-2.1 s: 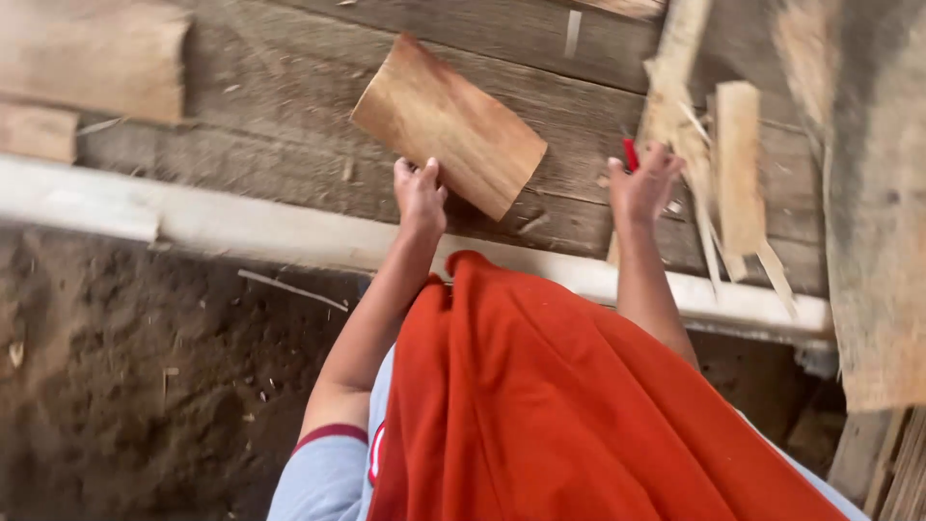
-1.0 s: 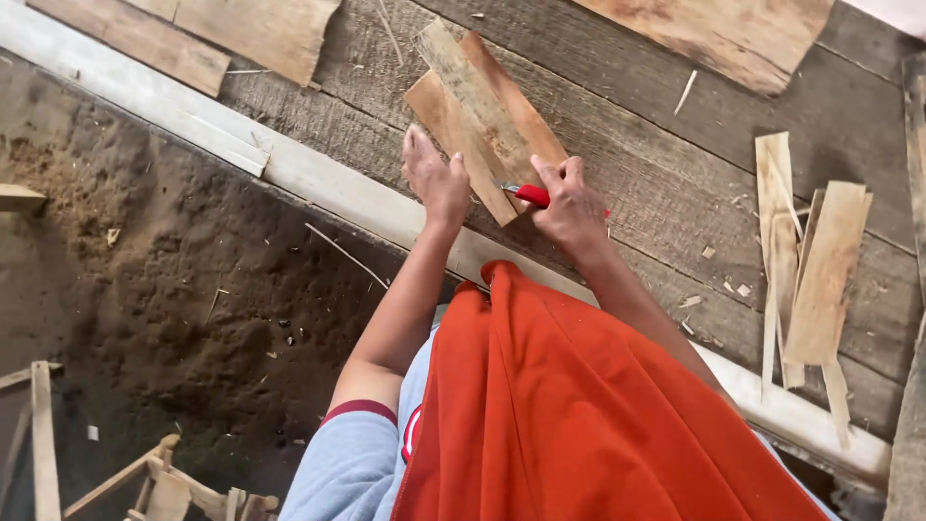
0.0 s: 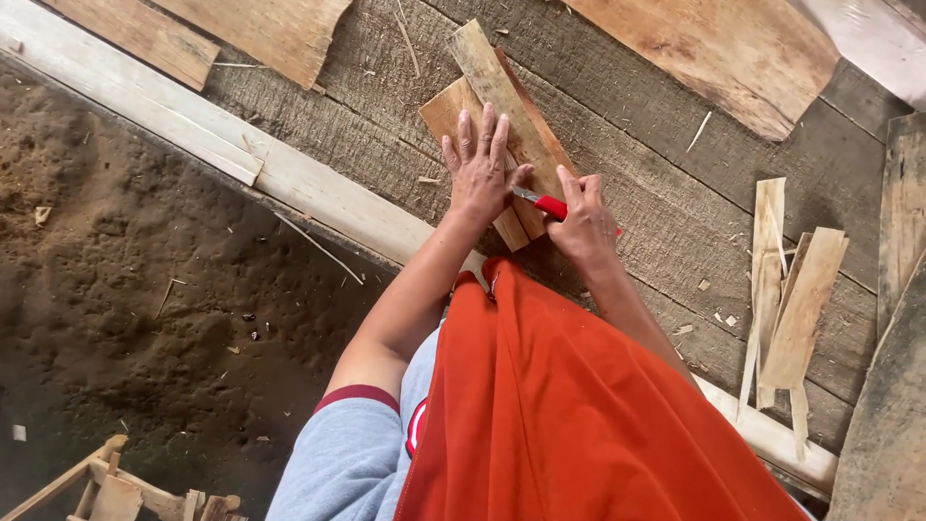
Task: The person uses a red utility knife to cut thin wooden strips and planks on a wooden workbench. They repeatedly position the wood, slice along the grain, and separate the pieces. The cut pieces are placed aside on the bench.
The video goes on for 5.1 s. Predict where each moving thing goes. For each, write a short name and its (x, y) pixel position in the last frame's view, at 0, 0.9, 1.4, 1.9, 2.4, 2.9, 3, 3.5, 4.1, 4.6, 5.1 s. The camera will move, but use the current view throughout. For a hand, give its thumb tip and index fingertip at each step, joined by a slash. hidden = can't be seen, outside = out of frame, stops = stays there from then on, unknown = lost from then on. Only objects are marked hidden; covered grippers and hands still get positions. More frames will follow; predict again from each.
long straight wooden slat: (524, 133) (527, 135) (535, 141) (538, 144) (542, 143) (536, 153) stops
red utility knife: (556, 208) (573, 220) (592, 225) (587, 227) (589, 230) (613, 165) (590, 129) (516, 71) (507, 58) (518, 75) (537, 112)
left hand: (533, 168)/(504, 116) (538, 167)/(506, 111) (536, 166)/(509, 111) (542, 163)/(510, 111) (505, 146)/(518, 121) (550, 154)/(507, 84) (545, 153)/(506, 83) (533, 159)/(498, 82) (532, 157)/(500, 77) (537, 152)/(498, 76) (537, 150)/(499, 79)
right hand: (546, 217)/(560, 170) (559, 228)/(581, 179) (564, 238)/(595, 201) (562, 235)/(590, 203) (565, 237)/(593, 202) (595, 173)/(596, 169) (576, 134)/(578, 136) (509, 89)/(524, 71) (498, 77)/(514, 71) (515, 77)/(523, 85) (541, 126)/(545, 123)

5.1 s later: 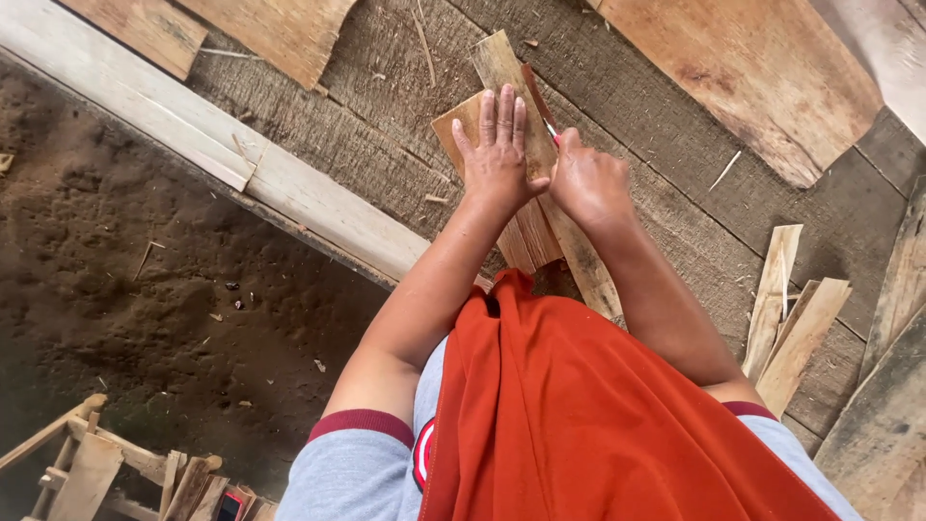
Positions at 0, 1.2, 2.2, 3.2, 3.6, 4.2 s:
orange-brown rectangular veneer panel: (514, 171) (514, 171) (514, 171) (514, 171) (528, 173) (485, 93)
long straight wooden slat: (548, 178) (548, 178) (548, 178) (548, 178) (626, 178) (625, 198)
red utility knife: (560, 143) (560, 157) (580, 199) (637, 272) (668, 317) (668, 317)
left hand: (554, 182)/(521, 100) (567, 189)/(531, 117) (570, 211)/(540, 126) (583, 220)/(542, 128) (505, 155)/(494, 108) (389, 38)/(389, 23)
right hand: (562, 160)/(566, 154) (566, 182)/(577, 176) (596, 215)/(598, 221) (633, 283)/(655, 273) (589, 284)/(625, 268) (548, 180)/(578, 167)

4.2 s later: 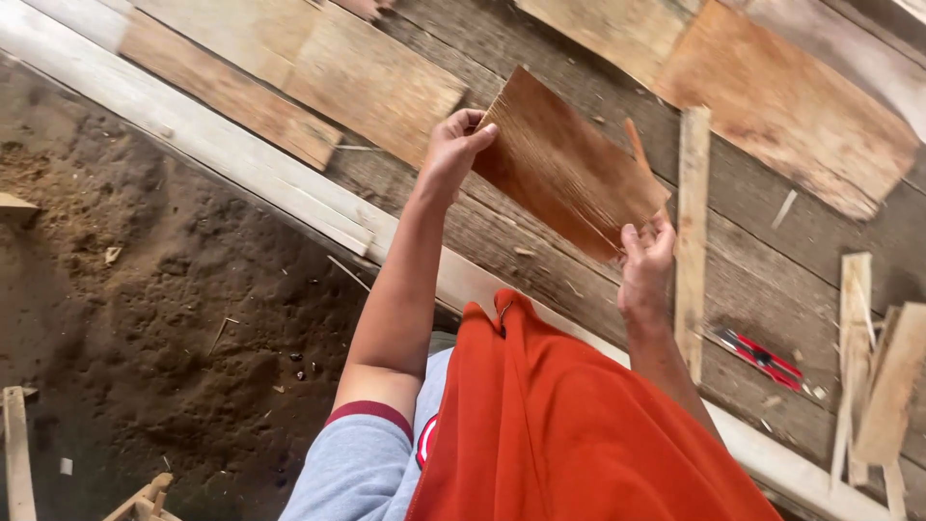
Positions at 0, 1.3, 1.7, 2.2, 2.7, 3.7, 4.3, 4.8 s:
orange-brown rectangular veneer panel: (569, 164) (480, 43) (479, 35) (468, 5) (468, 5) (472, 6) (471, 4) outside
left hand: (499, 129)/(496, 119) outside outside outside outside outside outside (454, 12)/outside
right hand: (631, 228)/(655, 216) (550, 89)/(564, 81) (553, 78)/(570, 71) (528, 47)/(549, 44) (529, 48)/(551, 42) (533, 55)/(558, 37) (539, 56)/(561, 35) (461, 39)/(477, 3)

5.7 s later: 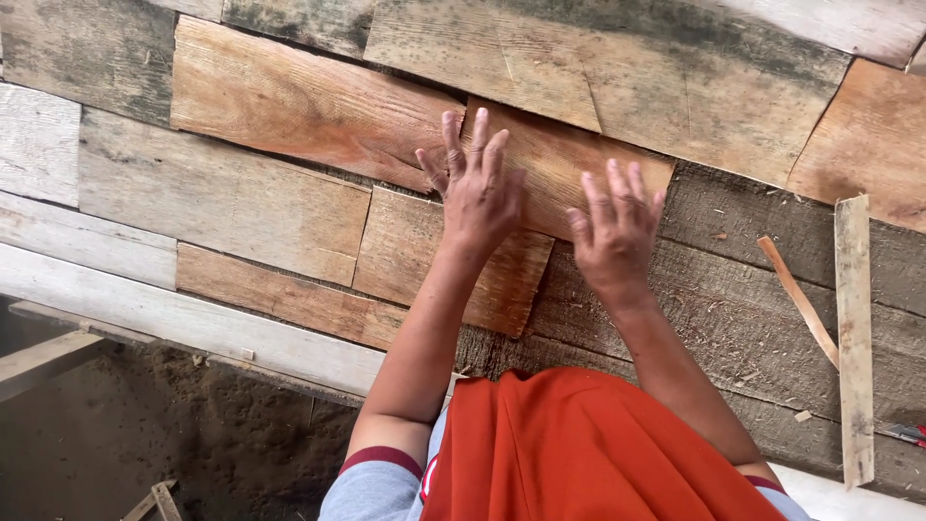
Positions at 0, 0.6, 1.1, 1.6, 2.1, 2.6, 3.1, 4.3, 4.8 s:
long straight wooden slat: (855, 340) (855, 340) (855, 340) (855, 340) (855, 340) (855, 340) (855, 340) (855, 340) (899, 394)
thin orange veneer strip: (799, 298) (799, 298) (799, 298) (799, 298) (799, 298) (799, 298) (799, 298) (822, 343) outside
small wood splinter: (617, 276) (617, 276) (617, 276) (617, 276) (617, 276) (617, 276) (614, 265) (813, 343) outside
left hand: (521, 170)/(507, 137) (495, 178)/(495, 146) (520, 167)/(506, 125) (501, 166)/(487, 124) (462, 169)/(445, 131) (505, 201)/(505, 167) (590, 350)/(609, 324) (741, 399)/(755, 387) (838, 420)/(834, 401)
right hand: (568, 210)/(586, 174) (617, 219)/(641, 195) (619, 215)/(641, 190) (651, 216)/(670, 194) (650, 216)/(667, 194) (655, 230)/(679, 204) (608, 299)/(625, 290) (822, 355)/(842, 356) outside

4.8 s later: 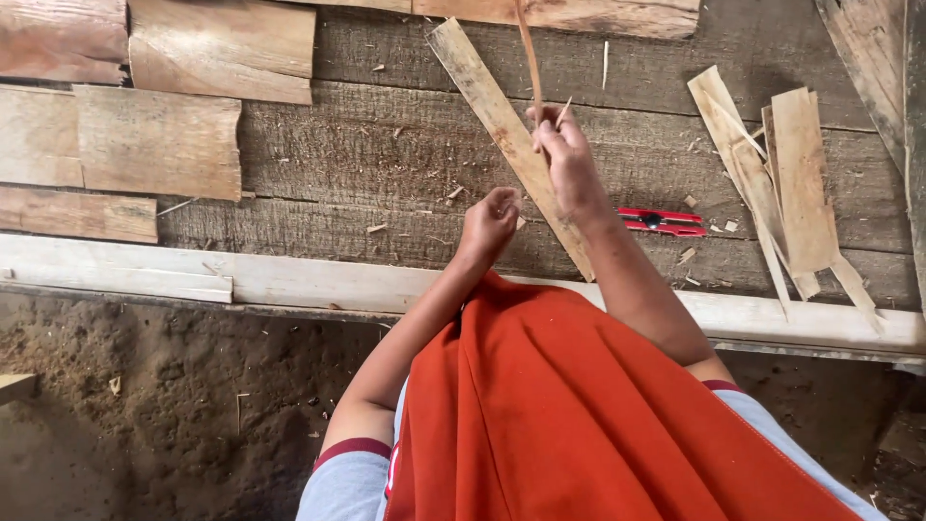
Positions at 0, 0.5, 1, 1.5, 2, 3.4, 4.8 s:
thin orange veneer strip: (531, 61) (549, 160) (634, 212) outside outside outside hidden
short pale veneer plank: (803, 181) (803, 181) (803, 181) (803, 181) (803, 181) (796, 181) (704, 168)
bunch of jagged veneer scraps: (745, 177) (745, 177) (745, 177) (745, 177) (745, 177) (745, 177) (796, 174)
left hand: (516, 206)/(516, 194) (533, 221)/(522, 198) (553, 210)/(508, 181) (723, 225)/(716, 205) (750, 220)/(711, 201) (804, 200)/(769, 191) (780, 206)/(772, 202)
right hand: (545, 135)/(535, 123) (549, 222)/(569, 196) (602, 230)/(606, 226) (781, 222)/(823, 201) (837, 240)/(865, 189) (851, 211)/(854, 208) (834, 250)/(840, 223)

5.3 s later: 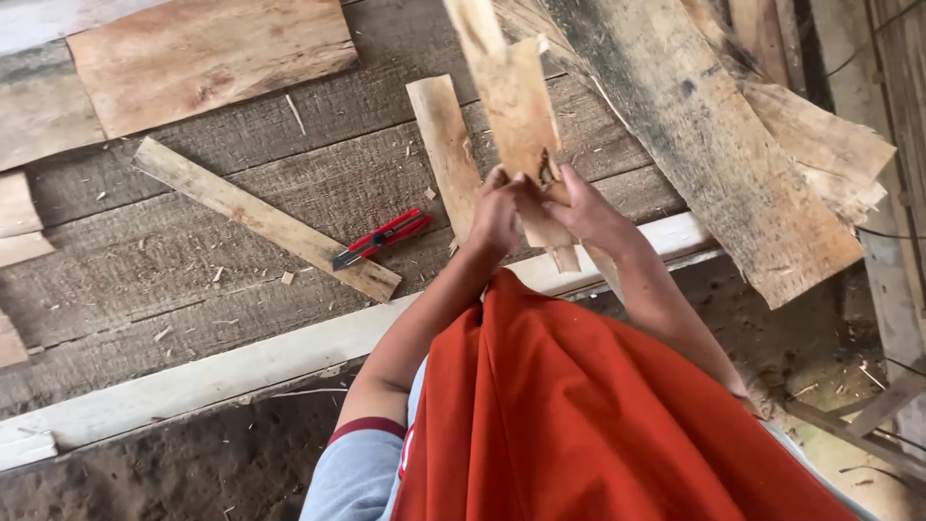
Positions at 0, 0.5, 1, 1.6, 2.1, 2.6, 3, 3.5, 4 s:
short pale veneer plank: (449, 159) (449, 159) (449, 159) (449, 159) (449, 159) (449, 159) (451, 141) (471, 156) (552, 145)
bunch of jagged veneer scraps: (521, 130) (593, 108) outside outside hidden hidden hidden hidden hidden
large dark-stained veneer sheet: (702, 116) (702, 116) (702, 116) (702, 116) (702, 116) (702, 116) (702, 116) (702, 116) (689, 79)
left hand: (525, 176)/(520, 169) (589, 156)/(577, 141) (899, 61)/(873, 57) outside (743, 0)/outside (545, 131)/(544, 106) (460, 180)/(421, 152) (470, 180)/(450, 163) (550, 160)/(531, 129)
right hand: (524, 217)/(533, 191) (617, 195)/(613, 169) (891, 62)/(900, 41) (851, 8)/outside outside (592, 150)/(580, 134) (505, 211)/(497, 181) (586, 174)/(590, 145) (634, 153)/(649, 111)

